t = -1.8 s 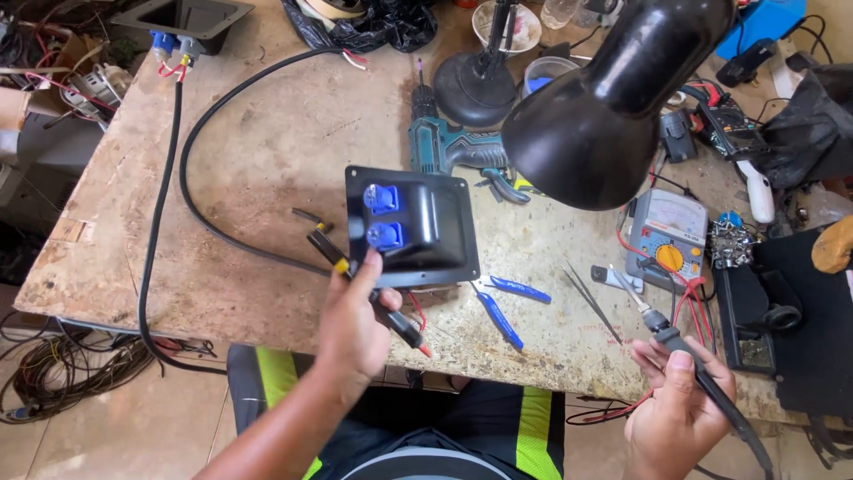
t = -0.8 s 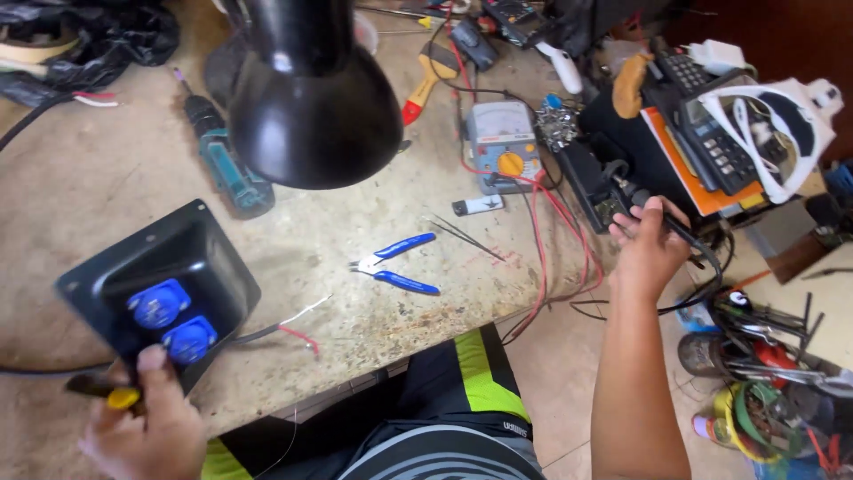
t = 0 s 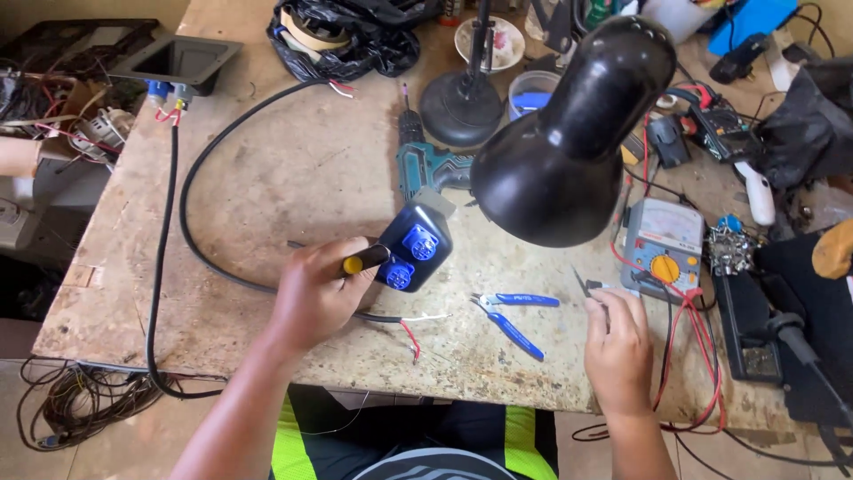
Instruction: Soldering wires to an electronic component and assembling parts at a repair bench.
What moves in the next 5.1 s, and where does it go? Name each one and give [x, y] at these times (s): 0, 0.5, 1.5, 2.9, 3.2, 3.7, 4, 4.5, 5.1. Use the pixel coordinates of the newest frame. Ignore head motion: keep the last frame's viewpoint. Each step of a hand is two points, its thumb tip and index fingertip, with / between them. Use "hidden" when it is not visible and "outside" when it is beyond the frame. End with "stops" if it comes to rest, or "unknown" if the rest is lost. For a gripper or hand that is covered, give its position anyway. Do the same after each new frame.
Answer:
black speaker terminal plate with two blue sockets: [416, 243] [419, 243] [422, 248] [436, 253] [426, 245] [425, 242] [422, 240] [422, 239] [431, 252]
black and yellow desoldering pump: [353, 263] [363, 256] [370, 264] [387, 271] [374, 264] [375, 261] [369, 257] [367, 256] [377, 262]
metal tweezers: [582, 283] [465, 261] [468, 270] [483, 267] [477, 268] [474, 256] [467, 252] [471, 252] [481, 262]
left hand: [373, 267]/[372, 246] [383, 260]/[385, 243] [390, 264]/[384, 253] [401, 268]/[399, 255] [396, 259]/[394, 256] [397, 257]/[394, 256] [392, 252]/[391, 251] [390, 253]/[387, 251] [402, 260]/[399, 250]
right hand: [589, 304]/[588, 295] [472, 283]/[474, 244] [479, 285]/[471, 261] [476, 283]/[473, 280] [462, 269]/[459, 269] [460, 265]/[460, 264] [456, 257]/[455, 255] [456, 256]/[456, 253] [483, 261]/[468, 258]

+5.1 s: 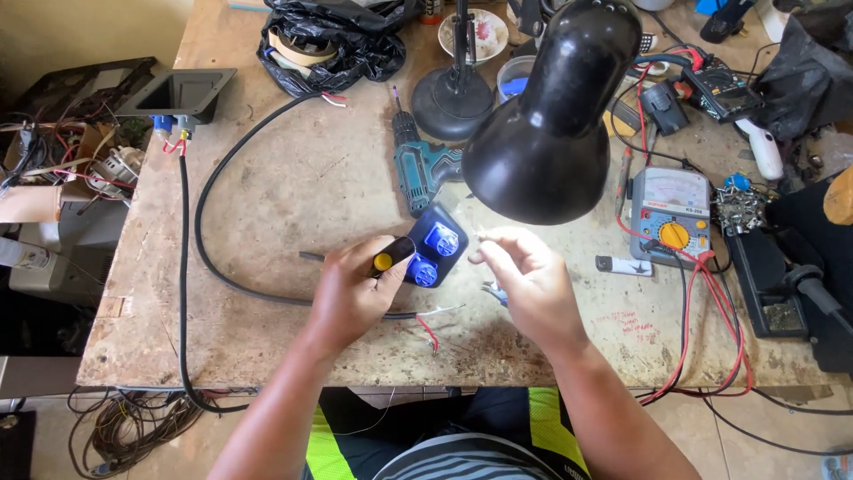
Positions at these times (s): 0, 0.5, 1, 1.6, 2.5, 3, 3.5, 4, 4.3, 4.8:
black speaker terminal plate with two blue sockets: [435, 244] [428, 252] [421, 254] [417, 250] [427, 246] [431, 256] stops
black and yellow desoldering pump: [384, 260] [371, 280] [359, 290] [358, 283] [376, 267] [376, 277] stops
metal tweezers: [485, 248] [469, 269] [452, 271] [448, 262] [464, 248] [504, 248] [491, 263] [478, 278] [468, 280] [466, 275]
left hand: [408, 256]/[404, 246] [398, 272]/[387, 269] [386, 278]/[374, 290] [391, 268]/[374, 287] [400, 263]/[393, 262] [398, 273]/[400, 262] [399, 277]/[404, 263] [393, 277]/[390, 272] stops
right hand: [486, 247]/[472, 245] [468, 277]/[454, 256] [453, 283]/[443, 264] [453, 269]/[439, 256] [462, 259]/[450, 239] [463, 272]/[457, 260] [459, 276]/[453, 268] [490, 280]/[469, 264] [466, 289]/[455, 272] [464, 281]/[457, 268]

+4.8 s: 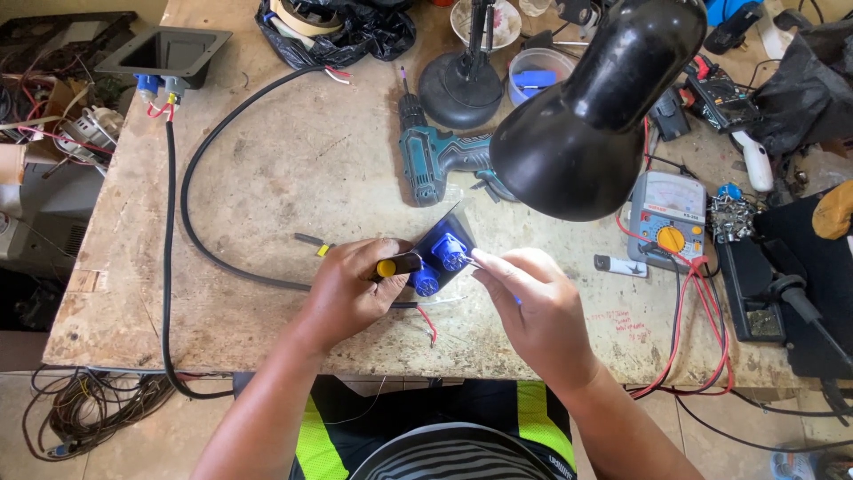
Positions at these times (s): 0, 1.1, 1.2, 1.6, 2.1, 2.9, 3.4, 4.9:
black speaker terminal plate with two blue sockets: [444, 247] [436, 241] [439, 243] [405, 228] [420, 244] [440, 261] [454, 272] [489, 328]
black and yellow desoldering pump: [386, 267] [377, 268] [380, 273] [326, 255] [349, 250] [375, 287] [395, 303] [449, 243]
metal tweezers: [482, 268] [466, 263] [468, 266] [526, 264] [581, 262] stops
blue-handled flush cutters: [560, 273] [560, 273] [560, 273] [560, 273] [548, 279] [501, 298] [520, 311] [567, 293]
left hand: [408, 266]/[405, 259] [403, 264]/[391, 267] [402, 267]/[393, 269] [371, 249]/[373, 253] [386, 257]/[395, 251] [409, 289]/[400, 293] [404, 307]/[416, 282] [493, 253]/[480, 254]
right hand: [478, 274]/[472, 260] [469, 266]/[460, 261] [473, 271]/[466, 265] [536, 268]/[552, 248] [545, 296]/[548, 287] [494, 320]/[521, 309] [514, 324]/[542, 331] [545, 328]/[538, 318]

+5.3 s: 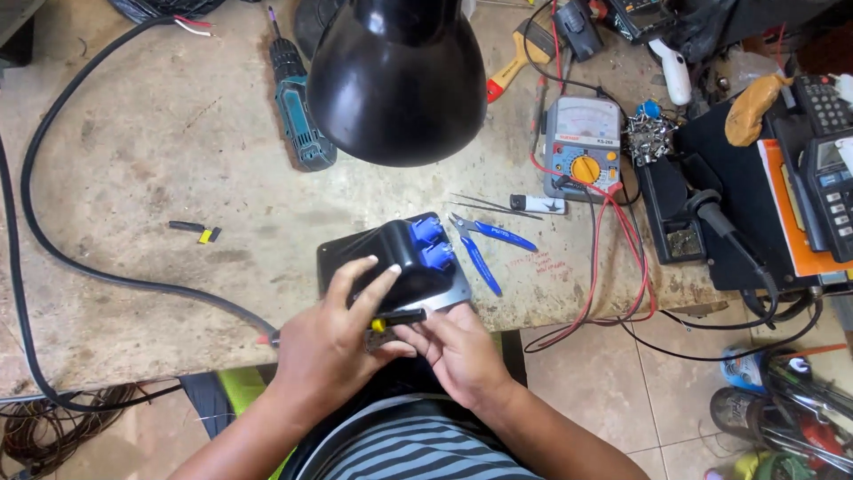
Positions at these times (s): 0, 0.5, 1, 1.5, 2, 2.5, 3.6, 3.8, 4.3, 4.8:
black speaker terminal plate with two blue sockets: [392, 268] [352, 230] [349, 229] [334, 207] [331, 211] [331, 211] [331, 211] [331, 211] [331, 211] [338, 221]
black and yellow desoldering pump: [349, 327] [279, 288] [307, 285] [268, 260] [279, 359] [274, 323] [210, 258] [191, 258] stops
gray soldering iron: [716, 217] [716, 217] [716, 217] [712, 216] [575, 305] [408, 311] [377, 317] [386, 320] [606, 302] [739, 252]
black cable with stripped red and white leads: [27, 193] [27, 193] [27, 193] [27, 193] [43, 259] [40, 270] [78, 276] stops
left hand: [412, 345]/[389, 267] [317, 279]/[319, 244] [371, 282]/[337, 221] [319, 261]/[305, 206] [320, 353]/[323, 329] [321, 311]/[313, 301] [271, 260]/[264, 222] [279, 256]/[292, 220] [291, 273]/[319, 191] [330, 270]/[327, 185]
right hand: [419, 308]/[412, 277] [431, 350]/[415, 348] [724, 273]/[720, 273] [738, 235]/[734, 234] [625, 336]/[633, 320] [441, 323]/[450, 306] [411, 333]/[416, 314] [424, 340]/[431, 321] [634, 335]/[643, 326] [748, 263]/[754, 259]

